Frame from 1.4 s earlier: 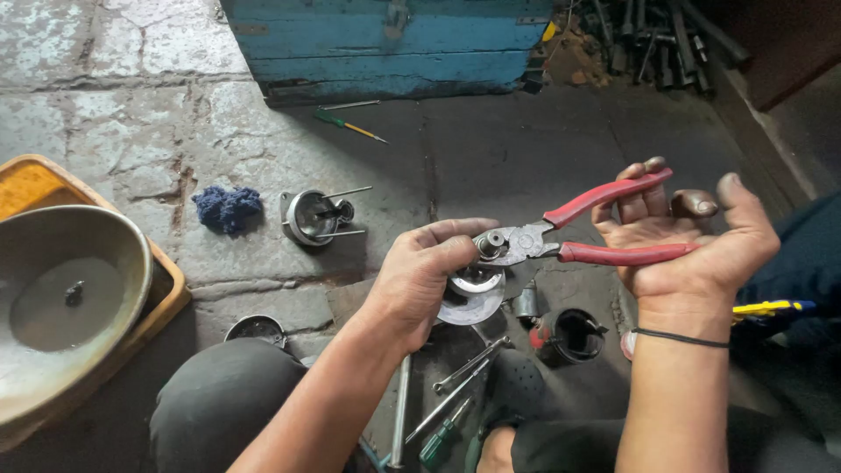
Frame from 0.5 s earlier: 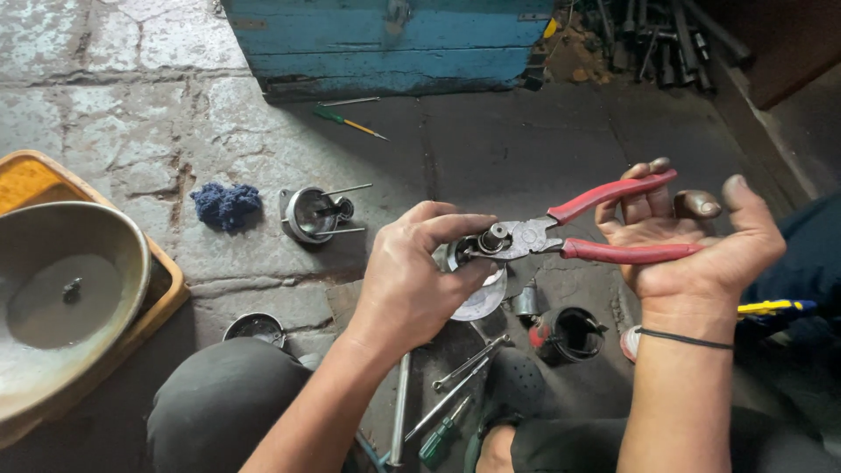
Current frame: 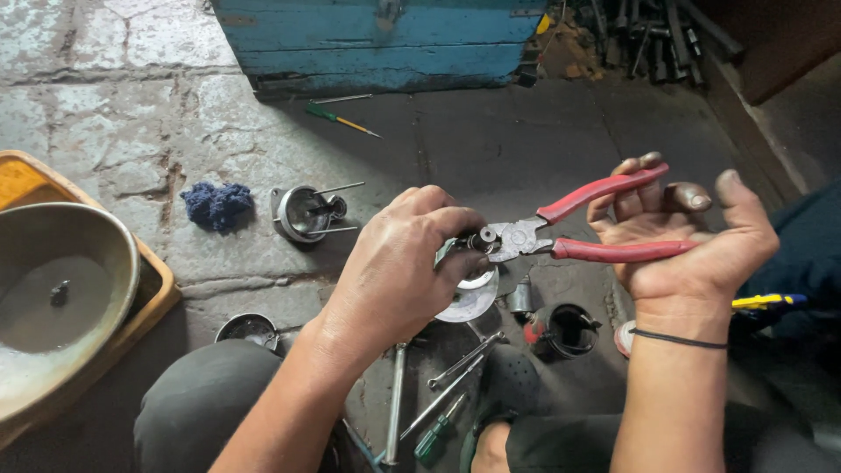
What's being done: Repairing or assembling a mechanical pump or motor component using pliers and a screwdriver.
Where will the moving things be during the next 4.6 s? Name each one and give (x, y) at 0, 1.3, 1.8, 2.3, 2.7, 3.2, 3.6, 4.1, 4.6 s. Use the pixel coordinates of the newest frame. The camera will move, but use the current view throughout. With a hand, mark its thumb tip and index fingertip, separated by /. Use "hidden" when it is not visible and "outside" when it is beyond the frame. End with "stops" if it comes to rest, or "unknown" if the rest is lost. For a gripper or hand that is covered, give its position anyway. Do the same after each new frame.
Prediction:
red-handled pliers: (552, 233) (549, 236) (549, 237) (545, 237) (543, 236) (547, 238) (545, 237) (533, 250) (526, 256)
left hand: (474, 259)/(477, 227) (496, 265)/(458, 237) (473, 271)/(468, 237) (474, 267)/(457, 240) (470, 274)/(471, 230) (479, 267)/(462, 235) (471, 260)/(470, 226) (476, 277)/(460, 235) (469, 273)/(456, 226)
right hand: (733, 178)/(695, 204) (737, 180)/(704, 216) (738, 178)/(697, 212) (734, 179)/(704, 223) (732, 179)/(701, 221) (737, 183)/(707, 220) (727, 190)/(703, 228) (653, 234)/(606, 209) (605, 267)/(613, 219)

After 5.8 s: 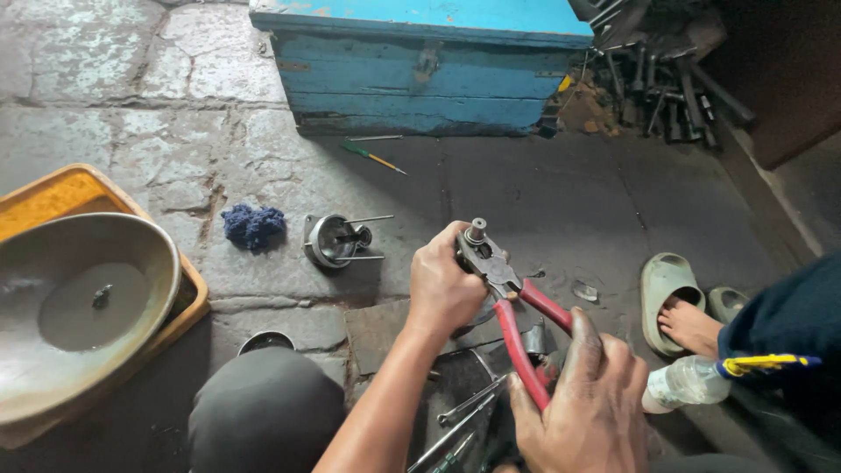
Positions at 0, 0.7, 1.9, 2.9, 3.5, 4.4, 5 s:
red-handled pliers: (513, 294) (529, 296) (519, 303) (510, 301) (521, 287) (528, 274) (506, 256)
motor armature with pinion gear and round plate: (473, 267) (478, 279) (476, 274) (468, 279) (465, 266) (502, 257) (486, 251)
left hand: (499, 256)/(484, 243) (502, 274)/(497, 227) (501, 262)/(493, 246) (480, 285)/(459, 202) (562, 353)/(564, 336) (515, 359)/(579, 336) (494, 335)/(554, 315)
right hand: (512, 383)/(582, 304) (543, 390)/(595, 302) (542, 395)/(586, 313) (533, 391)/(570, 300) (527, 378)/(589, 295) (567, 456)/(598, 315) (610, 328)/(599, 324)

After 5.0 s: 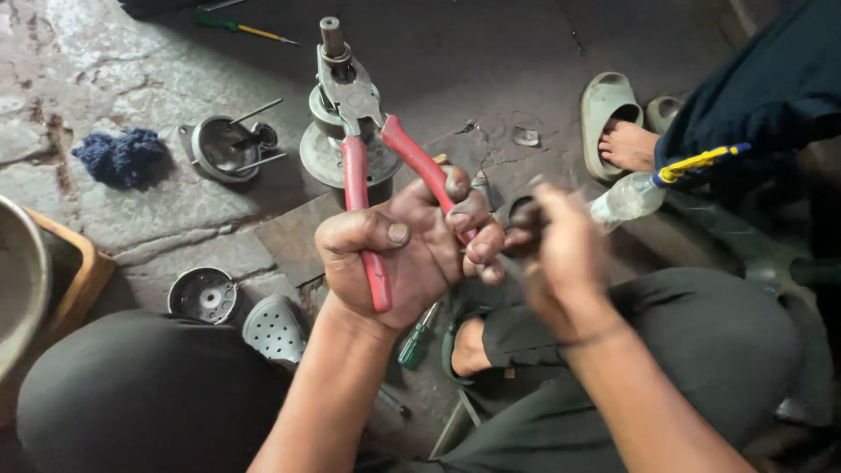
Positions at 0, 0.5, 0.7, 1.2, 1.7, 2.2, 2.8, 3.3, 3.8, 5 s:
red-handled pliers: (371, 131) (352, 152) (354, 155) (355, 173) (376, 185) (378, 190) (390, 195) (366, 196) (362, 198) (368, 179)
motor armature with pinion gear and round plate: (342, 131) (305, 142) (307, 144) (308, 162) (326, 160) (326, 162) (338, 167) (318, 169) (316, 169) (323, 160)
large green-handled screwdriver: (419, 336) (456, 268) (477, 229) (569, 59) (415, 47) (456, 61) (455, 78) (445, 84) (439, 76) (445, 77)
left hand: (381, 238)/(448, 193) (372, 263)/(426, 213) (376, 272)/(444, 219) (370, 273)/(438, 230) (385, 293)/(458, 248) (383, 305)/(455, 265) (388, 315)/(459, 275) (377, 314)/(454, 275) (365, 316)/(437, 274) (367, 296)/(432, 261)
right hand: (535, 189)/(523, 188) (473, 260)/(472, 273) (479, 261)/(488, 266) outside outside outside outside/(564, 16) outside/(562, 15) outside outside/(501, 12)

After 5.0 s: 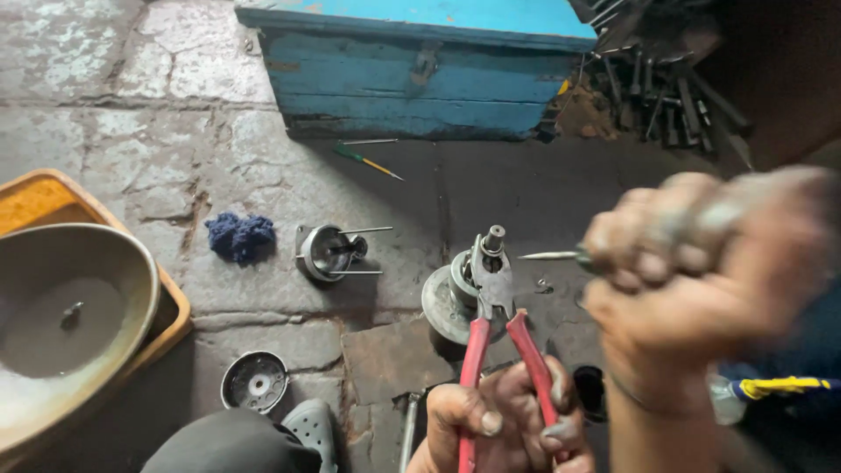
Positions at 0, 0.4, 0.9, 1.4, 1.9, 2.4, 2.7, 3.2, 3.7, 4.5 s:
red-handled pliers: (497, 319) (487, 317) (490, 315) (513, 333) (521, 342) (530, 350) (530, 358) (528, 353) (537, 372) (376, 386)
motor armature with pinion gear and round plate: (463, 293) (453, 292) (458, 291) (472, 298) (483, 303) stops
large green-handled screwdriver: (582, 256) (593, 255) (603, 240) (601, 172) (581, 274) (591, 273) (582, 284) (585, 282) (583, 279) (566, 282)
left hand: (477, 428)/(542, 411) (464, 416)/(533, 399) (466, 416)/(536, 403) (493, 439)/(555, 426) (495, 450)/(557, 445) (509, 457)/(592, 413) outside/(582, 437) (512, 464)/(580, 417) outside/(567, 407) (330, 433)/(349, 405)
right hand: (737, 187)/(665, 247) (808, 201)/(688, 259) (737, 186)/(672, 260) (570, 176)/(560, 164) (530, 290)/(524, 251) (538, 295)/(531, 273) (536, 304)/(527, 270) (535, 298)/(532, 265) (537, 294)/(530, 264) (519, 300)/(527, 269)

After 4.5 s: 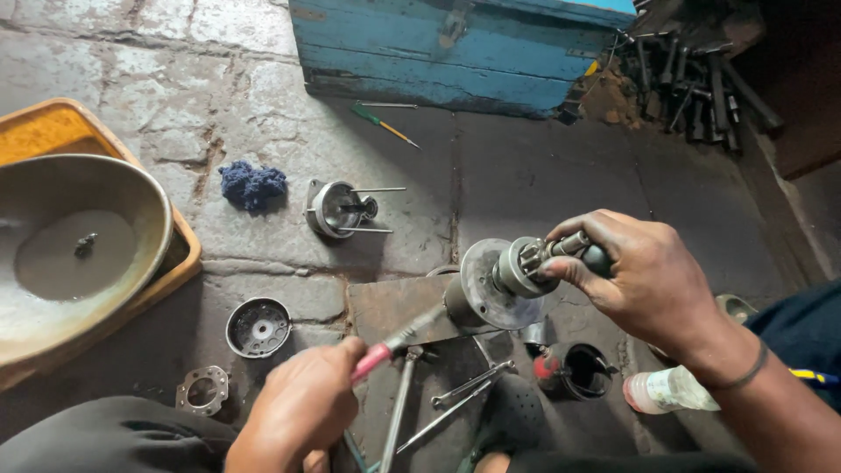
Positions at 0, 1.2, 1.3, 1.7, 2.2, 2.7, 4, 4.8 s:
red-handled pliers: (388, 348) (425, 301) stops
motor armature with pinion gear and round plate: (510, 276) (534, 263) (529, 257) (528, 252) (524, 247) (518, 247) (511, 248) (508, 252)
large green-handled screwdriver: (595, 259) (598, 259) (605, 260) (615, 244) (607, 247) (607, 250) (604, 292) (583, 310)
left hand: (341, 387)/(360, 363) (553, 282)/(546, 230) (550, 274)/(543, 226) (547, 270)/(542, 222) (543, 264)/(534, 220) (530, 256)/(535, 205) (516, 241)/(519, 223) (524, 251)/(526, 210)
right hand: (545, 273)/(556, 243) (545, 273)/(558, 244) (552, 276)/(551, 243) (557, 253)/(554, 234) (556, 249)/(554, 223) (558, 245)/(556, 231) (563, 248)/(552, 248) (561, 239)/(539, 233)

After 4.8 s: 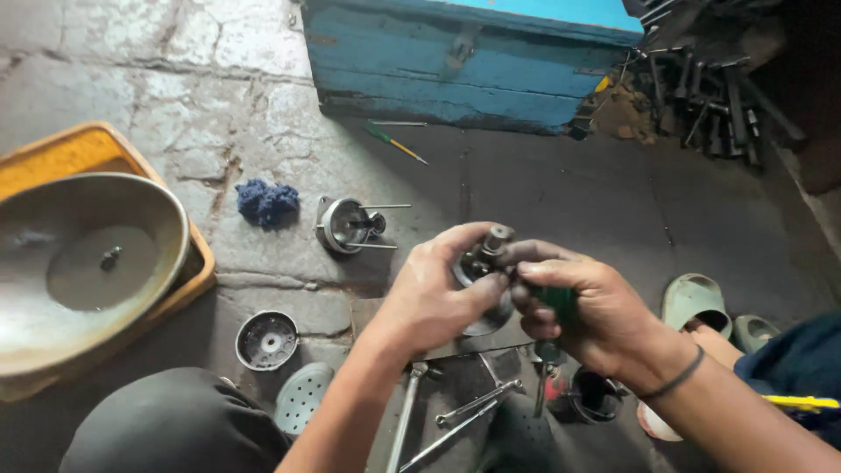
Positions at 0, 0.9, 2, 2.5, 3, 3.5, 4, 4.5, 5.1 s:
motor armature with pinion gear and round plate: (481, 276) (494, 384) (473, 421) (465, 431) (517, 386) (539, 331) (556, 263) (528, 267) (524, 251)
large green-handled screwdriver: (551, 335) hidden hidden hidden hidden hidden hidden (659, 261) (631, 241)
left hand: (494, 276)/(499, 236) (464, 248)/(466, 276) (460, 374)/(489, 375) (441, 369)/(485, 383) (523, 367)/(544, 372) (576, 326)/(578, 321) (579, 266)/(582, 248) (551, 266)/(547, 251) (537, 257)/(537, 236)
right hand: (531, 265)/(512, 258) (568, 425)/(553, 345) unknown

